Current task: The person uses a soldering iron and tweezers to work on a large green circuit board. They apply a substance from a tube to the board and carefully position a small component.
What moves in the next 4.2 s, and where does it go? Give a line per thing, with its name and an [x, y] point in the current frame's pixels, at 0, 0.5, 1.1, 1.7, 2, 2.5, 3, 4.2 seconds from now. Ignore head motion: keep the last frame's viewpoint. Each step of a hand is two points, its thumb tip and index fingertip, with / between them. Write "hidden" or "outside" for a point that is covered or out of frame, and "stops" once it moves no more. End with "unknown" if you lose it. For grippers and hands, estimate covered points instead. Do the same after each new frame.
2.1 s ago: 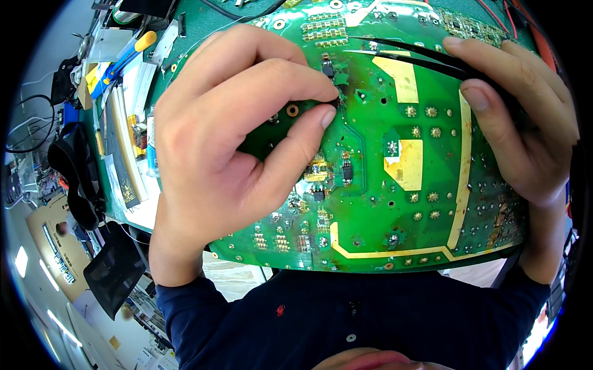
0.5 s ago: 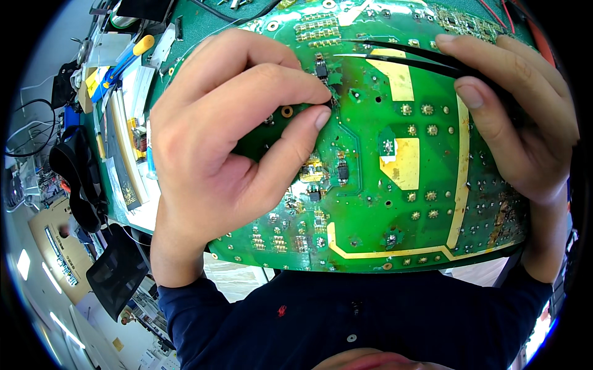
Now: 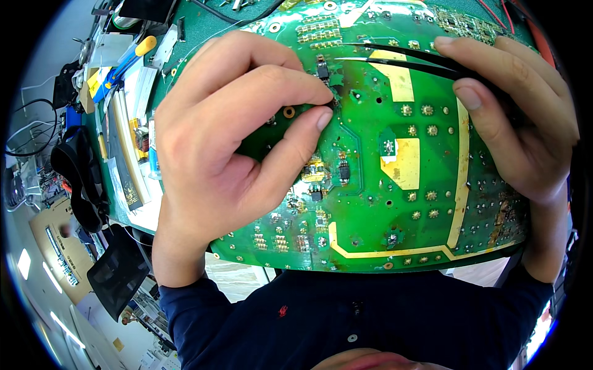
black tweezers: [431, 63] [432, 63] [430, 64] [429, 65] [428, 66] [430, 65] [435, 74] [438, 85]
left hand: [301, 111]/[314, 92] [301, 109]/[314, 90] [298, 110]/[307, 91] [298, 110]/[307, 91] [299, 110]/[305, 91] [282, 99]/[290, 73] [295, 111]/[300, 81] [318, 117]/[317, 96]
right hand: [475, 83]/[451, 43] [475, 83]/[450, 43] [475, 86]/[449, 41] [473, 84]/[450, 41] [472, 84]/[448, 41] [477, 85]/[451, 43] [480, 90]/[456, 46] [475, 108]/[461, 61]

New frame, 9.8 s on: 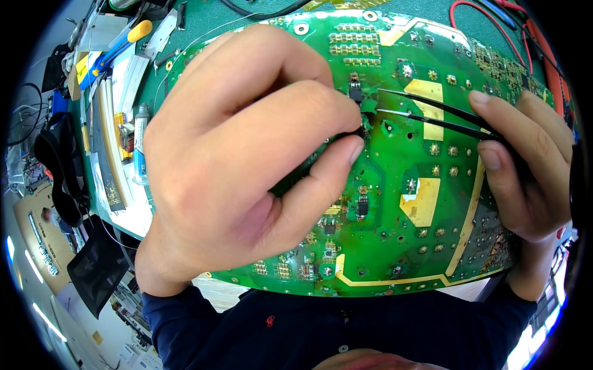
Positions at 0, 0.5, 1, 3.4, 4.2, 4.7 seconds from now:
black tweezers: [451, 118] [452, 120] [462, 121] [447, 157] stops
left hand: [326, 146]/[340, 111] [295, 124]/[315, 85] [285, 118]/[308, 78] unknown
right hand: [496, 141]/[488, 94] [494, 144]/[490, 95] [501, 142]/[497, 96] [466, 172]/[464, 121] stops

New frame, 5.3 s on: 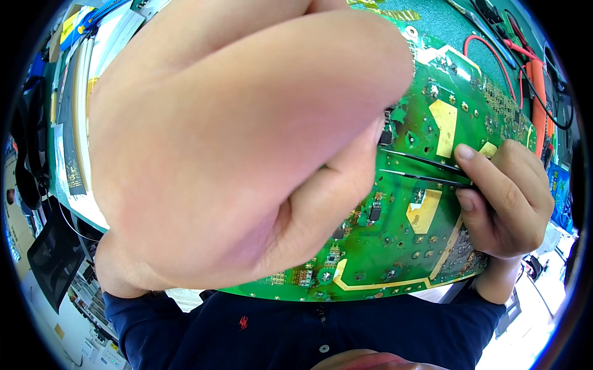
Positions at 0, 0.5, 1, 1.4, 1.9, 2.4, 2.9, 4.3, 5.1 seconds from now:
black tweezers: [445, 175] [448, 177] [455, 156] [475, 146] [565, 133] [547, 67] [487, 43] [535, 105] [456, 157]
grey paste tube with orange and blue label: hidden hidden hidden [112, 120] [112, 120] [112, 120] [112, 120] hidden [278, 58]
left hand: [308, 108]/[357, 83] [306, 100]/[361, 77] [306, 99]/[361, 77] [308, 83]/[348, 44] [350, 39]/[225, 53] [158, 249]/[138, 244] [96, 223]/[82, 218] unknown
right hand: [457, 190]/[465, 146] [460, 192]/[468, 147] [472, 175]/[477, 133] [480, 159]/[492, 127] [561, 132]/[567, 122] unknown

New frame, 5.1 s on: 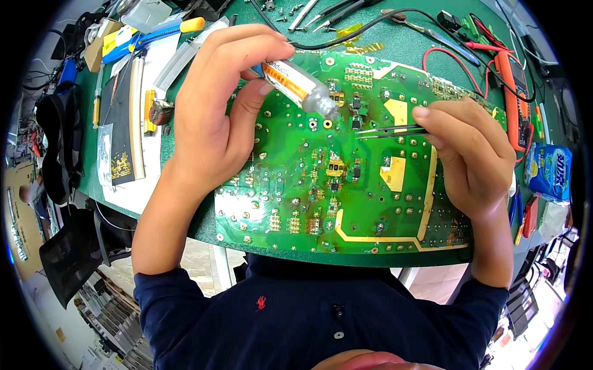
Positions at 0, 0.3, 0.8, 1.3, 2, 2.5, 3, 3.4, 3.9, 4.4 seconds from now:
black tweezers: [406, 130] [395, 142] [395, 140] [395, 142] [396, 144] stops
grey paste tube with orange and blue label: [295, 85] [304, 101] [309, 105] [310, 106] stops
left hand: [262, 76]/[284, 50] [274, 81]/[306, 59] [282, 86]/[304, 63] [284, 87]/[305, 64] [286, 89]/[305, 67] stops

